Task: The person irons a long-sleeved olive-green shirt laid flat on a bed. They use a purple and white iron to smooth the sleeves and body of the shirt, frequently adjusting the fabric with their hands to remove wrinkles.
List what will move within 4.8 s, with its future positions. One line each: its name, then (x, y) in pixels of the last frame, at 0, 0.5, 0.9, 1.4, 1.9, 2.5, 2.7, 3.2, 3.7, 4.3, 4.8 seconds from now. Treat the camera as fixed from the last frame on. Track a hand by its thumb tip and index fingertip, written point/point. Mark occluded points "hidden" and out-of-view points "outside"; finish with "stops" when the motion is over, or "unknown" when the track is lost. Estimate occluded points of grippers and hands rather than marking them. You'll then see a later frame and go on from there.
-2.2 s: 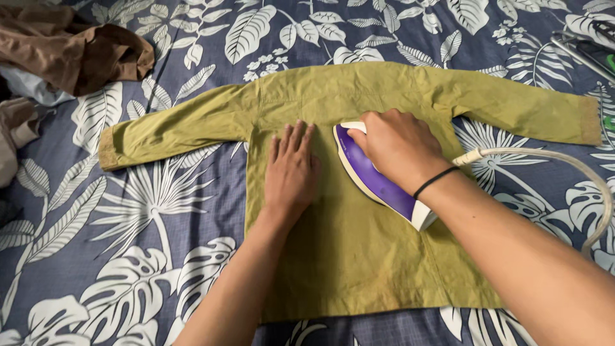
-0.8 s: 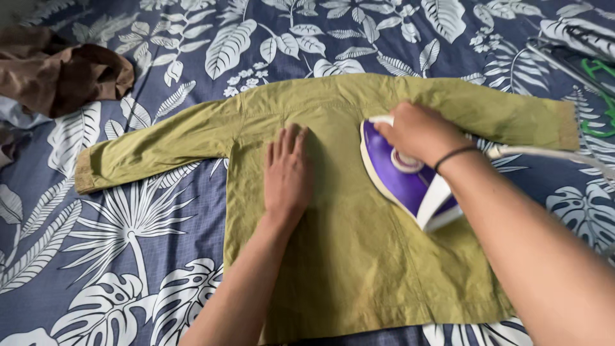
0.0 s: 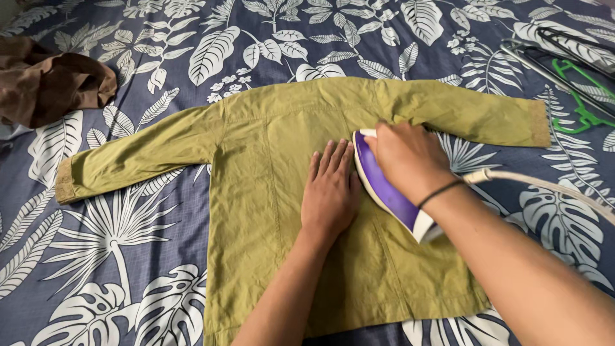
purple and white iron: (398, 184) (399, 168) (424, 217) (462, 262) (451, 256) (435, 233) (431, 243) (371, 238) (321, 180) (331, 176) (314, 202)
left hand: (354, 173)/(348, 143) (356, 178)/(345, 146) (361, 195)/(349, 162) (362, 202)/(349, 167) (362, 202)/(349, 166) (357, 202)/(344, 170) (349, 200)/(339, 168) (295, 185)/(283, 155) (269, 175)/(252, 147) (258, 177)/(242, 149) (214, 187)/(201, 182)
right hand: (367, 140)/(384, 145) (369, 124)/(386, 126) (391, 166)/(404, 171) (417, 204)/(427, 209) (415, 203)/(425, 202) (390, 190)/(398, 183) (379, 202)/(390, 195) (323, 200)/(335, 190) (289, 146)/(309, 143) (292, 144)/(306, 138) (270, 177)/(281, 167)

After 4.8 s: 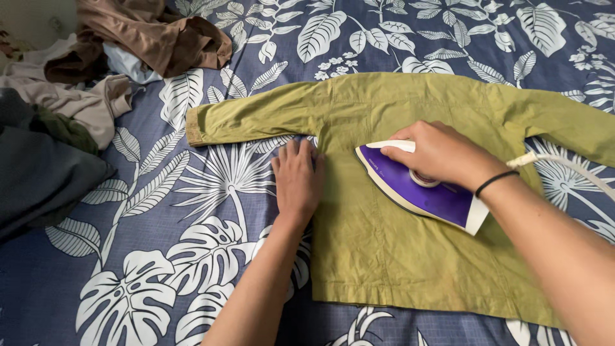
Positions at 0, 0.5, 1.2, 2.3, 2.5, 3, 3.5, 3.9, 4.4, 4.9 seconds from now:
purple and white iron: (424, 185) (388, 150) (392, 164) (388, 254) (393, 257) (382, 200) (373, 169) stops
right hand: (386, 153)/(391, 147) (362, 112)/(376, 113) (352, 143)/(358, 137) (334, 249)/(335, 232) (346, 248)/(341, 229) (351, 158)/(370, 153) (348, 127)/(366, 128) (347, 126)/(365, 126) (350, 128)/(362, 124) (355, 129)/(366, 127)

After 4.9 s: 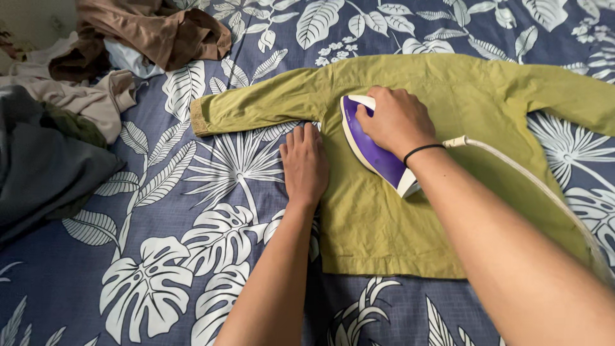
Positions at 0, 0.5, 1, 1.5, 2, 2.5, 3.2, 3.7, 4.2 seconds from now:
purple and white iron: (381, 144) (380, 143) (386, 153) (393, 156) (435, 144) (438, 168) (465, 165) (523, 175) (517, 206)
left hand: (318, 138)/(314, 134) (318, 139)/(314, 134) (319, 138)/(315, 135) (319, 138)/(314, 136) (319, 141)/(316, 136) (333, 139)/(326, 118) (374, 144)/(369, 116) (371, 148)/(367, 120) (336, 159)/(326, 129)
right hand: (360, 107)/(370, 106) (359, 106)/(364, 101) (357, 116)/(362, 112) (364, 123)/(375, 117) (407, 109)/(415, 105) (404, 136)/(407, 127) (437, 129)/(454, 127) (489, 136)/(498, 130) (463, 176)/(464, 171)

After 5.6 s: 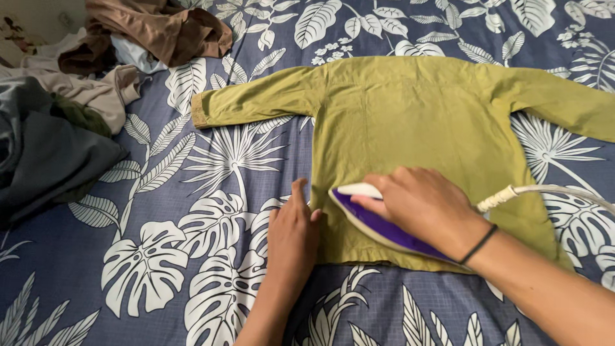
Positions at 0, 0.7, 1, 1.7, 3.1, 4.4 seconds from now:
purple and white iron: (402, 225) (396, 212) (399, 234) (440, 243) (461, 252) (549, 274)
left hand: (318, 212)/(303, 180) (311, 211)/(300, 182) (310, 212)/(301, 183) (322, 213)/(310, 180) (398, 174)/(397, 158) (423, 191)/(418, 170)
right hand: (357, 203)/(369, 190) (344, 200)/(368, 198) (346, 230)/(358, 215) (390, 235)/(398, 221) (410, 228)/(414, 210) (505, 218)/(518, 217)

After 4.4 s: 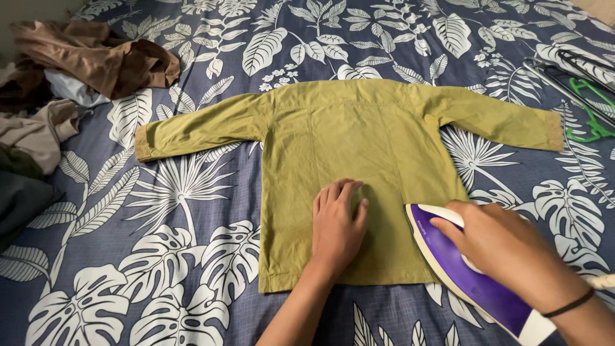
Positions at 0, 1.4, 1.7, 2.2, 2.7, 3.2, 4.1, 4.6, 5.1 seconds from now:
purple and white iron: (476, 271) (414, 140) (416, 140) (411, 168) (367, 149) (360, 120) (320, 147) (302, 128) (301, 124)
left hand: (364, 202)/(358, 183) (399, 200)/(392, 172) (399, 198)/(391, 168) (344, 166)/(335, 133) (314, 136)/(298, 111) (310, 132)/(292, 106) (252, 136)/(233, 112) (237, 140)/(234, 129) (240, 140)/(231, 131)
right hand: (435, 222)/(447, 220) (393, 106)/(407, 109) (393, 102)/(404, 105) (381, 133)/(383, 131) (340, 115)/(350, 117) (337, 87)/(352, 88) (286, 119)/(297, 116) (271, 98)/(285, 98) (268, 96)/(278, 95)

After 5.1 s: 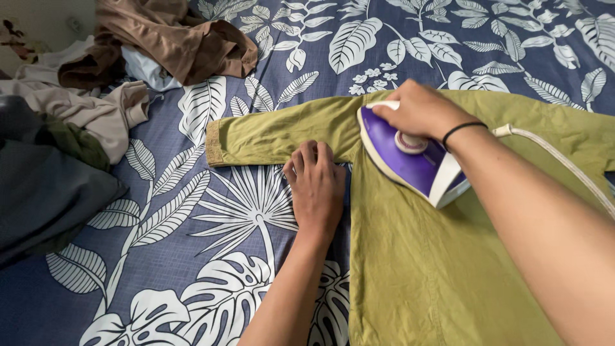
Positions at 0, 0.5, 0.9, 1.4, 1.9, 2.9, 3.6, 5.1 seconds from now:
purple and white iron: (411, 152) (400, 180) (391, 163) (401, 158) (444, 170) (544, 159) (569, 194) outside
left hand: (335, 166)/(325, 152) (336, 165)/(326, 147) (361, 169)/(351, 136) (365, 170)/(360, 143) (388, 156)/(389, 127) (396, 154)/(391, 123) (505, 188)/(502, 150) (490, 237)/(473, 190)
right hand: (375, 112)/(383, 111) (361, 143)/(373, 141) (361, 119)/(380, 123) (373, 117)/(390, 116) (416, 132)/(434, 132) (520, 110)/(545, 114) (546, 141)/(563, 147) outside

